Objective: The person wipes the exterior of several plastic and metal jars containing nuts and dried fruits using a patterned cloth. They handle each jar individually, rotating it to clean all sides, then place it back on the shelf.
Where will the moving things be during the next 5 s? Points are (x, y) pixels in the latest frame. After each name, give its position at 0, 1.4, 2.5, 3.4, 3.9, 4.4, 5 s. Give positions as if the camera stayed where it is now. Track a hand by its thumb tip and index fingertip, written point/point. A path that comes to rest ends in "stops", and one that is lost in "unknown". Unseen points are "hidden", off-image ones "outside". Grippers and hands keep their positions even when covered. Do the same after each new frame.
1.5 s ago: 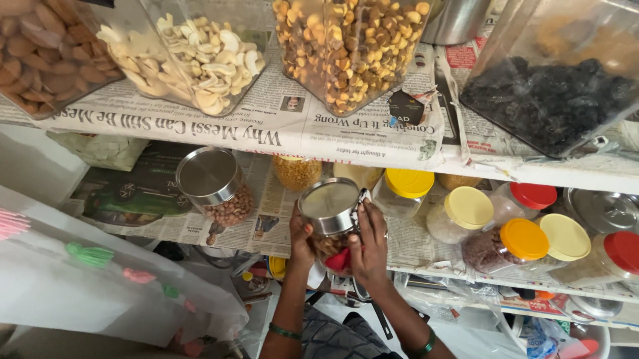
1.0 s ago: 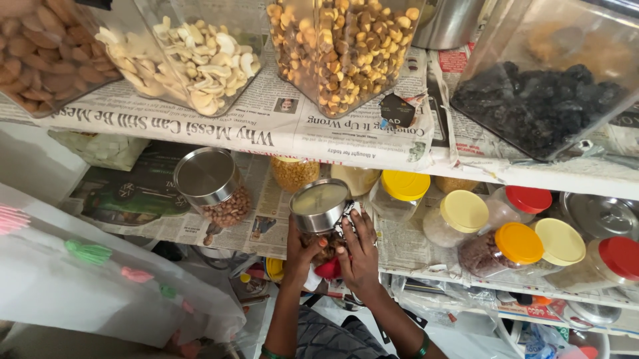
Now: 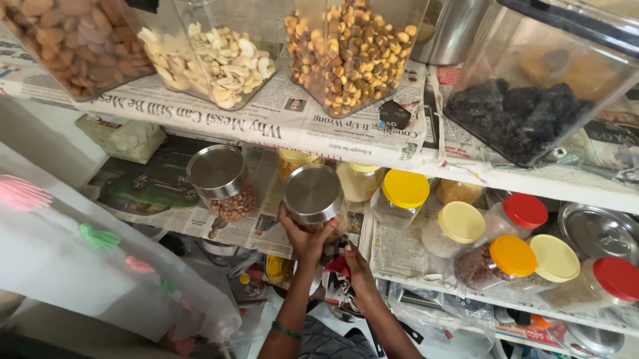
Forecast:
steel-lidded glass jar of walnuts: (315, 204) (279, 199) (247, 173) stops
steel-lidded glass jar of peanuts: (223, 182) (191, 231) (321, 218) (328, 216) (327, 213) (327, 212) (329, 217)
black, white and red patterned cloth: (337, 263) (294, 259) (337, 208) (315, 215) (346, 206) (373, 188) (328, 198)
left hand: (334, 221)/(285, 198) (220, 241)/(164, 236) (342, 246)/(298, 205) (351, 249)/(307, 210) (350, 244)/(304, 204) (353, 239)/(296, 208) (359, 239)/(304, 201)
right hand: (350, 248)/(347, 244) (297, 237)/(311, 209) (350, 215)/(338, 198) (346, 226)/(316, 220) (376, 213)/(353, 210) (394, 213)/(372, 187) (357, 214)/(331, 199)

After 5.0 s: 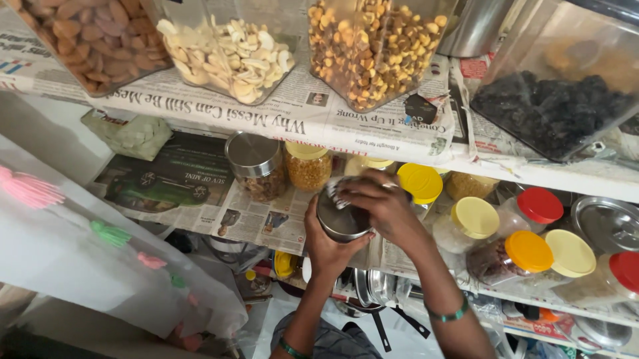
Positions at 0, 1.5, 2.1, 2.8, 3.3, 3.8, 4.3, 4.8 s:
steel-lidded glass jar of peanuts: (342, 213) (312, 209) (325, 224) (311, 214) (334, 215) (330, 218) (323, 211) (328, 219)
black, white and red patterned cloth: (341, 193) (329, 212) (345, 193) (334, 207) (357, 187) (356, 189) (349, 205) (345, 209)
left hand: (372, 236)/(315, 196) (305, 217)/(286, 197) (312, 226)/(291, 195) (309, 210)/(276, 193) (320, 217)/(306, 190) (310, 220)/(287, 198) (334, 216)/(293, 193) (328, 225)/(291, 196)
right hand: (370, 210)/(345, 195) (330, 230)/(323, 214) (355, 211)/(349, 183) (320, 234)/(319, 207) (353, 218)/(351, 192) (342, 225)/(357, 195) (338, 232)/(340, 206) (355, 228)/(345, 210)

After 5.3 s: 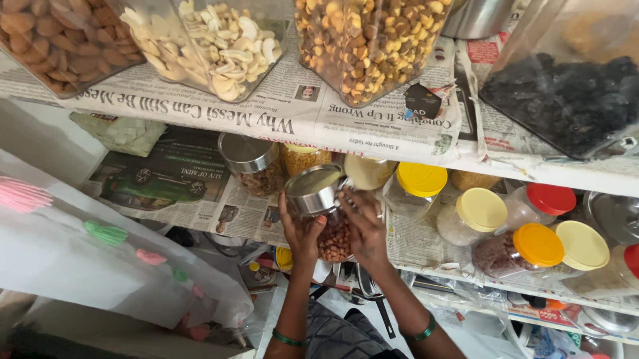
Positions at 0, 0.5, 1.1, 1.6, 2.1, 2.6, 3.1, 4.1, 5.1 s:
steel-lidded glass jar of peanuts: (323, 210) (319, 211) (319, 209) (340, 207) (325, 208) (315, 209) (310, 211) (259, 199) (241, 183)
black, white and red patterned cloth: (345, 194) (345, 201) (353, 236) (371, 231) (350, 236) (340, 232) (344, 235) (319, 247) (375, 237)
left hand: (320, 220)/(282, 191) (313, 217)/(274, 192) (312, 215)/(274, 189) (329, 220)/(303, 185) (326, 216)/(283, 187) (326, 217)/(279, 187) (313, 218)/(273, 188) (291, 213)/(228, 209) (294, 189)/(256, 187)
right hand: (352, 215)/(338, 196) (353, 226)/(341, 201) (357, 254)/(345, 241) (376, 232)/(373, 210) (352, 251)/(343, 231) (343, 243)/(334, 222) (347, 226)/(342, 203) (328, 233)/(323, 220) (382, 228)/(375, 214)

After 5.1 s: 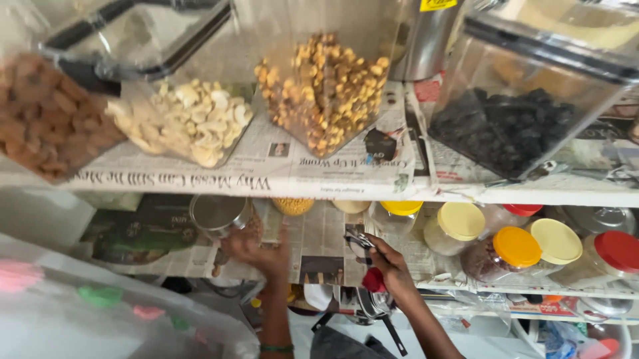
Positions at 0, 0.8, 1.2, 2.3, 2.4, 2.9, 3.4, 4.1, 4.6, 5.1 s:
black, white and red patterned cloth: (365, 259) (411, 244) (412, 246) (336, 231) (333, 235) (346, 246) (344, 235) (341, 230) (341, 227) (351, 236)
cream-lidded plastic jar of beige powder: (351, 205) hidden hidden (347, 246) (349, 240) (344, 238) (331, 241) (327, 245) (321, 241) (332, 242)
left hand: (283, 221)/(245, 224) (330, 203)/(319, 190) (356, 198)/(330, 184) (359, 261)/(322, 238) (356, 263)/(322, 238) (356, 257)/(314, 235) (334, 245)/(303, 235) (314, 255)/(291, 241) (330, 254)/(286, 242) (320, 252)/(300, 239)
right hand: (371, 250)/(363, 236) (418, 236)/(410, 221) (419, 238)/(408, 223) (364, 247)/(339, 234) (359, 252)/(337, 243) (370, 258)/(351, 254) (361, 256)/(345, 239) (347, 242)/(338, 224) (346, 249)/(339, 228) (355, 239)/(346, 220)

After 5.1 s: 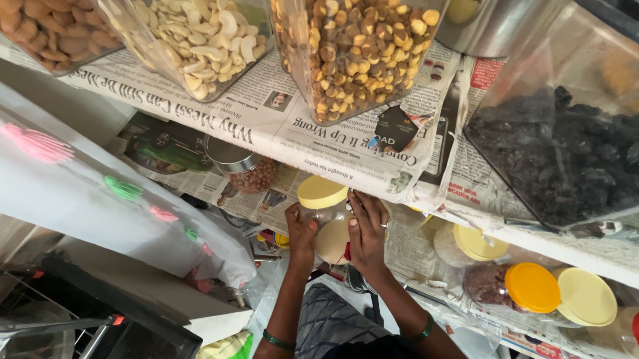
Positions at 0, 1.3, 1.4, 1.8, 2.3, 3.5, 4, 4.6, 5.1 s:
black, white and red patterned cloth: (350, 214) (348, 218) (344, 217) (340, 218) (347, 254) (439, 245) (429, 248) (373, 213) (364, 231)
cream-lidded plastic jar of beige powder: (327, 215) (320, 216) (317, 214) (307, 219) (307, 213) (293, 187) stops
clear plastic jar with bright yellow lid and label: (413, 215) (413, 215) (413, 215) (413, 215) (413, 215) (411, 214) (383, 224) (371, 232) (365, 219)
left hand: (315, 220)/(302, 201) (311, 229)/(296, 201) (318, 232)/(294, 199) (315, 240)/(291, 204) (326, 243)/(282, 207) (424, 233)/(390, 184) (388, 239)/(350, 197) (375, 250)/(346, 211) (373, 245)/(336, 204)
right hand: (353, 219)/(350, 196) (346, 228)/(349, 203) (343, 229)/(345, 204) (345, 225)/(343, 201) (366, 220)/(347, 213) (447, 232)/(456, 215) (432, 241)/(425, 221) (400, 244)/(374, 211) (396, 257)/(368, 235)

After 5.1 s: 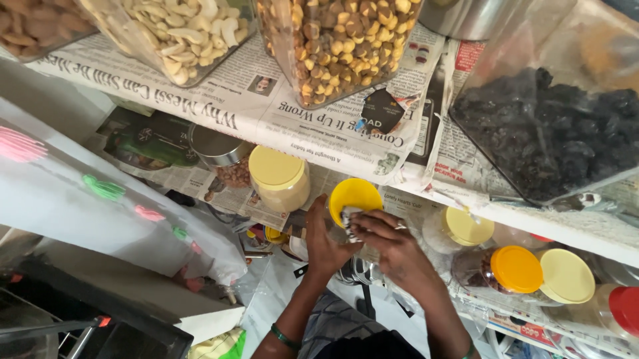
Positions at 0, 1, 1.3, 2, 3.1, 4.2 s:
black, white and red patterned cloth: (351, 221) (372, 236) (380, 246) (395, 261) (389, 276) (371, 268)
clear plastic jar with bright yellow lid and label: (352, 209) (348, 216) (355, 220) (356, 233) (359, 234) (353, 224)
left hand: (362, 236)/(323, 196) (358, 239)/(333, 202) (352, 249)/(340, 207) (322, 245)/(332, 216) (312, 221)/(330, 196) (346, 253)/(332, 212)
right hand: (384, 246)/(356, 226) (379, 216)/(371, 196) (399, 219)/(383, 196) (406, 217)/(389, 203) (383, 258)/(384, 203) (388, 245)/(383, 204)

